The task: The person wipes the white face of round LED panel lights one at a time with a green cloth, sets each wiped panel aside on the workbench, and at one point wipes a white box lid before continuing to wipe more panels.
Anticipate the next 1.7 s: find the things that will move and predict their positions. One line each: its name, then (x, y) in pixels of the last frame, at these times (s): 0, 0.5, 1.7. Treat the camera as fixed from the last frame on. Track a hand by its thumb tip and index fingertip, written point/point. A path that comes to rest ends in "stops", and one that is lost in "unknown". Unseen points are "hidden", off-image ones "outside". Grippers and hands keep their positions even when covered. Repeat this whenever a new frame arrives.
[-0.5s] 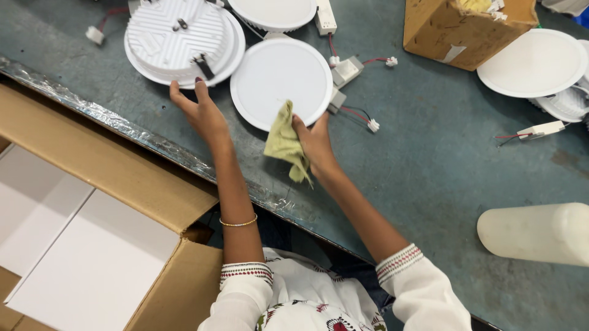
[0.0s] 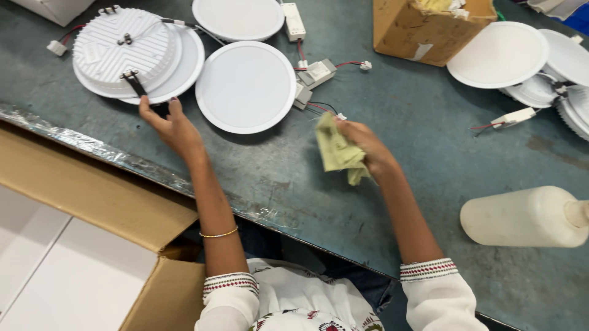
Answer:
green cloth: (339, 150) (363, 140) (385, 132)
round LED panel with ribbed back: (122, 48) (132, 52) (160, 42)
left hand: (170, 94)/(137, 89) (146, 53)/(92, 59) (342, 77)/(339, 59)
right hand: (340, 123)/(331, 127) (379, 119)/(366, 118) (413, 124)/(395, 110)

